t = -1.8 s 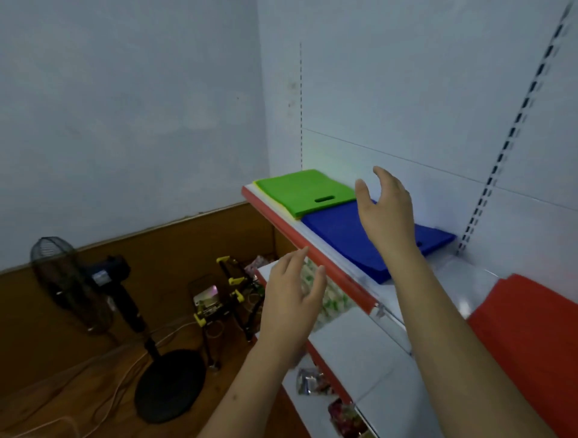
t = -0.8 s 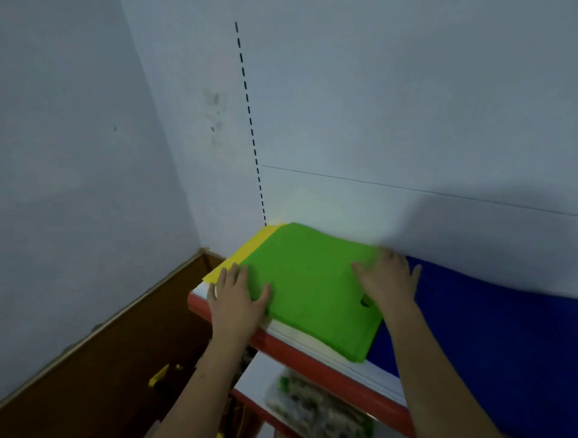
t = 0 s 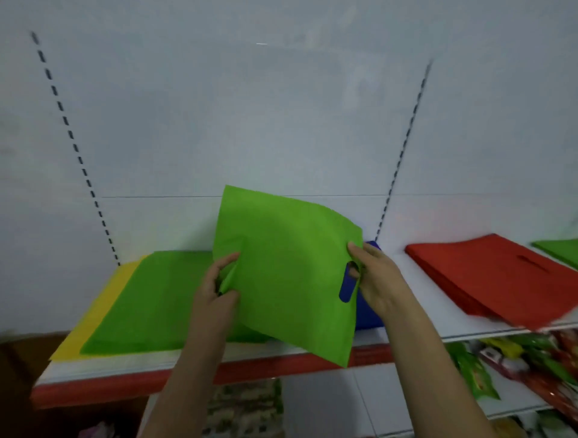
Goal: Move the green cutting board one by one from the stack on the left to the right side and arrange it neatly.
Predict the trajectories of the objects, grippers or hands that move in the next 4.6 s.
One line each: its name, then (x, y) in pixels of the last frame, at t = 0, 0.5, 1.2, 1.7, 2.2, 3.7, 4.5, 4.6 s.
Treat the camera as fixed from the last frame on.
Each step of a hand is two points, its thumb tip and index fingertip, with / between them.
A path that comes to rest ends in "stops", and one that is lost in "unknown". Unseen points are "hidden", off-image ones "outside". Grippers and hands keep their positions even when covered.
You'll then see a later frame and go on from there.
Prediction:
green flat bag with handle slot: (289, 269) (577, 301) outside outside outside hidden hidden hidden
green flat bag with handle slot: (158, 300) (158, 300) (158, 300) (158, 300) (158, 300) (158, 300) (191, 304) (190, 305)
left hand: (235, 296)/(240, 254) (511, 305)/(506, 290) outside outside outside (415, 353)/(380, 336) (165, 317)/(130, 313) (160, 320)/(127, 314)
right hand: (346, 248)/(345, 246) outside outside outside outside (359, 239)/(339, 222) (238, 272)/(259, 253) (236, 272)/(252, 256)

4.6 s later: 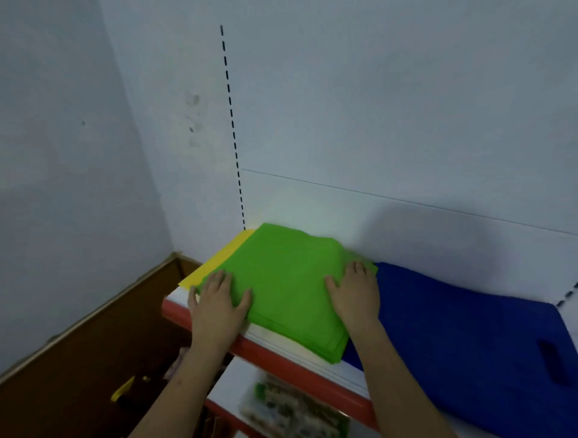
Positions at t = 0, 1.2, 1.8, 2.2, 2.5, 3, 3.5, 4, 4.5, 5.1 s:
green flat bag with handle slot: (284, 284) outside hidden hidden hidden outside outside stops
left hand: (248, 288)/(229, 272) outside/(558, 375) unknown
right hand: (329, 271)/(353, 261) outside unknown

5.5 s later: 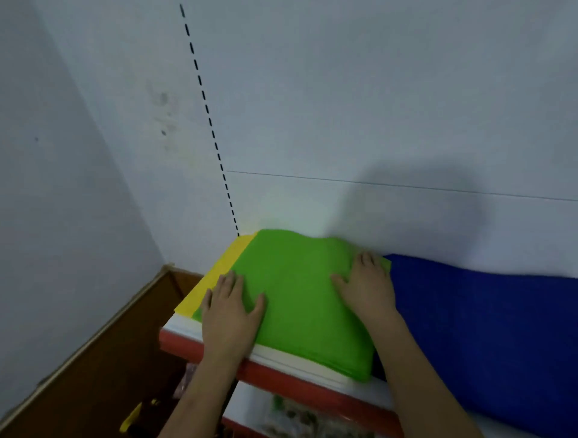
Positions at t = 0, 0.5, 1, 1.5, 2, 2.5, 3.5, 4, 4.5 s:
green flat bag with handle slot: (298, 296) (301, 289) (438, 367) hidden hidden hidden outside outside outside
left hand: (263, 294)/(239, 273) (254, 285)/(259, 280) (346, 361)/(359, 325) outside unknown
right hand: (333, 270)/(361, 250) (336, 269)/(339, 274) outside/(552, 345) unknown

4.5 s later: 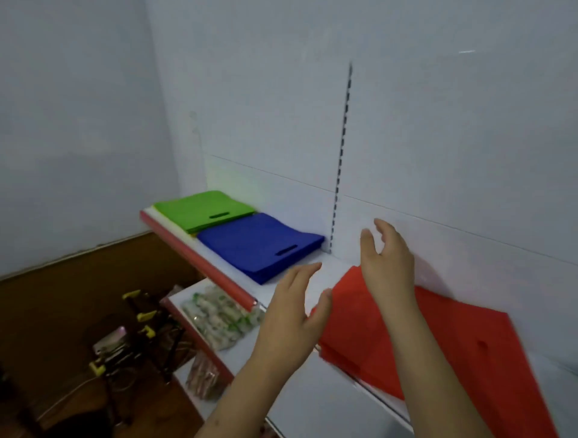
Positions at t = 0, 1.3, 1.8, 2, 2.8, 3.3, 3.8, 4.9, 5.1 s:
green flat bag with handle slot: (205, 210) (205, 210) (205, 214) (198, 196) (229, 310) outside outside outside outside
left hand: (331, 288)/(324, 260) (174, 202)/(172, 196) (177, 207)/(181, 208) (172, 187)/(176, 178) (223, 267)/(228, 256) (354, 412)/(365, 416) outside outside outside
right hand: (366, 229)/(375, 217) (226, 207)/(246, 208) (221, 209)/(228, 212) (214, 195)/(217, 194) (253, 356)/(271, 350) outside unknown

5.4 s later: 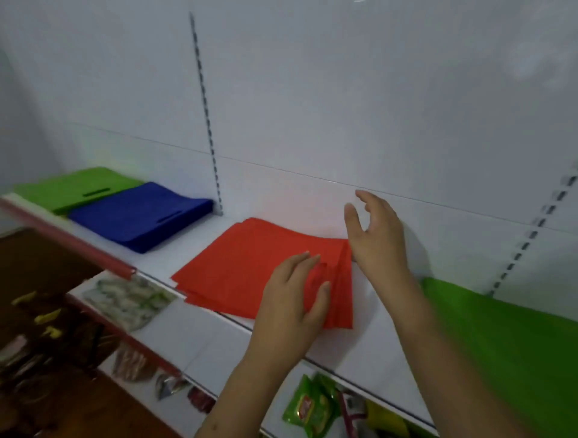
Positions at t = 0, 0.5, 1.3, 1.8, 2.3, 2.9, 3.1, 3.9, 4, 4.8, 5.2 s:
green flat bag with handle slot: (77, 188) (77, 188) (77, 188) (108, 204) (88, 184) (54, 219) (60, 254) outside outside (507, 366) (521, 374)
left hand: (327, 280)/(321, 254) (55, 257)/(53, 233) outside (46, 191)/(46, 184) (26, 173)/(37, 167) (23, 192)/(44, 190) (61, 240)/(58, 224) (283, 369)/(284, 379) (326, 357)/(335, 363) (421, 347)/(418, 315) (456, 362)/(435, 326)
right hand: (348, 206)/(355, 193) (89, 172)/(116, 158) (70, 168)/(95, 165) (101, 186)/(127, 183) (79, 170)/(88, 168) (63, 222)/(70, 213) (55, 296)/(56, 284) outside outside outside outside

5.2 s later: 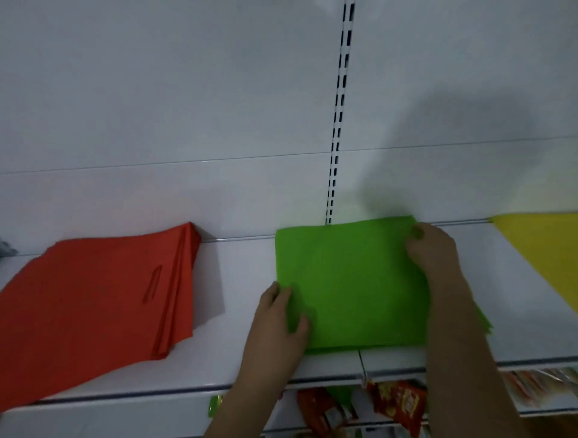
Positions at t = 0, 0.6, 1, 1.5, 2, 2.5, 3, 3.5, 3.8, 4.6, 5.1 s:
green flat bag with handle slot: (361, 284) (322, 268) (322, 268) (322, 268) (322, 268) (322, 268) (322, 268) (322, 268) (322, 268) (322, 268) hidden
green flat bag with handle slot: outside outside outside outside outside outside outside outside outside (341, 331) (356, 287)
left hand: (306, 309)/(287, 280) (20, 343)/(15, 290) outside outside outside outside outside outside outside (249, 324)/(256, 296) (285, 313)/(286, 283)
right hand: (409, 237)/(414, 226) (68, 205)/(101, 179) outside outside outside outside outside outside unknown

